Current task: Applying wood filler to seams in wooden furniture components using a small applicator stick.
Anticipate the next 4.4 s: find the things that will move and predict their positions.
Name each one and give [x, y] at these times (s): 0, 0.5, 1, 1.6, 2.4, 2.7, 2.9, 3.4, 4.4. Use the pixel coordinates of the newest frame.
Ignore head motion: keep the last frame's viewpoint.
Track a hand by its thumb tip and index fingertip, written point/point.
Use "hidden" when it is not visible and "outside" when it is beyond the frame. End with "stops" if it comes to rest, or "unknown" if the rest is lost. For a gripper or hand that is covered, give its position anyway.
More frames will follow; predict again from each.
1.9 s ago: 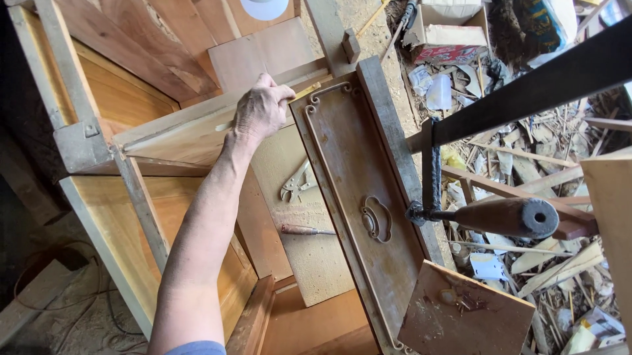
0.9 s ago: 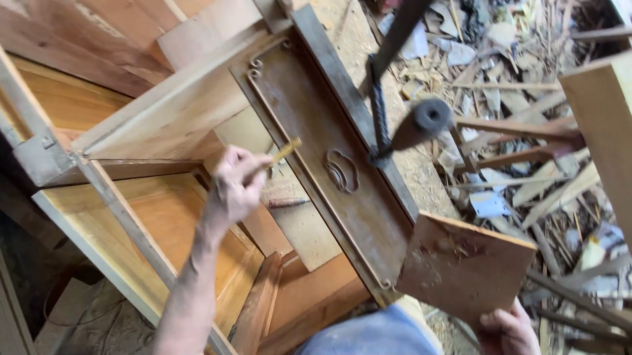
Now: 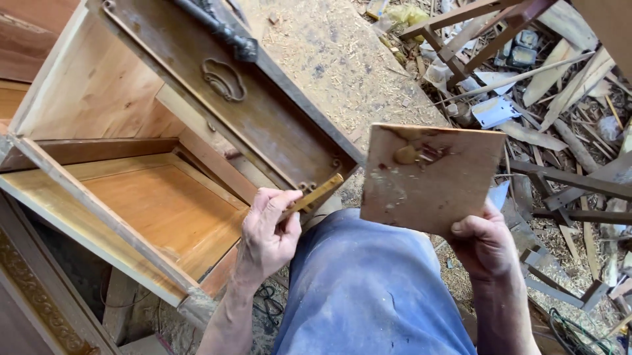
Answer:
thin yellow applicator stick: [308, 198] [389, 199] [308, 183] [299, 154] [298, 151] [281, 145] [281, 135] [281, 134] [413, 172]
square brown board with wood filler: [431, 179] [421, 185] [477, 177] [497, 178] [503, 176] [500, 176] [497, 175] [495, 174] [432, 182]
left hand: [293, 213]/[301, 195] [362, 219]/[384, 207] [298, 203]/[301, 192] [289, 170]/[294, 159] [288, 167]/[293, 156] [272, 163]/[275, 152] [270, 152]/[275, 140] [269, 150]/[274, 139] [390, 185]/[407, 178]
right hand: [454, 229]/[458, 197] [457, 228]/[458, 204] [501, 224]/[498, 191] [516, 228]/[519, 195] [522, 228]/[524, 191] [520, 226]/[525, 193] [518, 224]/[522, 191] [516, 224]/[519, 190] [461, 228]/[465, 199]

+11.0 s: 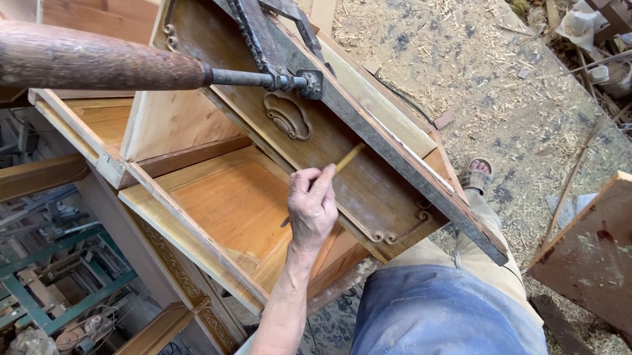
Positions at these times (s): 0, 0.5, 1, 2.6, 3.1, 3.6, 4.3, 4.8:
thin yellow applicator stick: [342, 164] [336, 161] [392, 274] [324, 219] [263, 163] [262, 186] [576, 304] [619, 153]
square brown board with wood filler: hidden hidden [631, 265] [603, 314] [590, 315] [576, 317] [552, 250] outside
left hand: [326, 179]/[334, 168] [319, 178]/[328, 166] [363, 284]/[379, 273] [308, 234]/[314, 223] [257, 184]/[258, 171] [251, 209]/[255, 192] [532, 319]/[545, 316] outside/[580, 229]

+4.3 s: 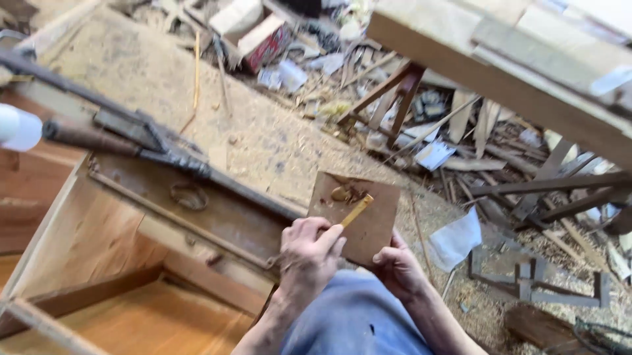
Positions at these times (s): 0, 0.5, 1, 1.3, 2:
thin yellow applicator stick: [350, 217] [362, 166] [340, 191] [324, 220] [195, 332]
square brown board with wood filler: [355, 217] [401, 162] [365, 176] [345, 211] [196, 307]
left hand: [342, 238]/[342, 229] [377, 211]/[344, 190] [324, 270]/[308, 259] [274, 305]/[242, 308] outside
right hand: [376, 262]/[371, 221] [438, 191]/[417, 164] [407, 205]/[378, 171] [388, 251]/[359, 204] [249, 299]/[211, 293]

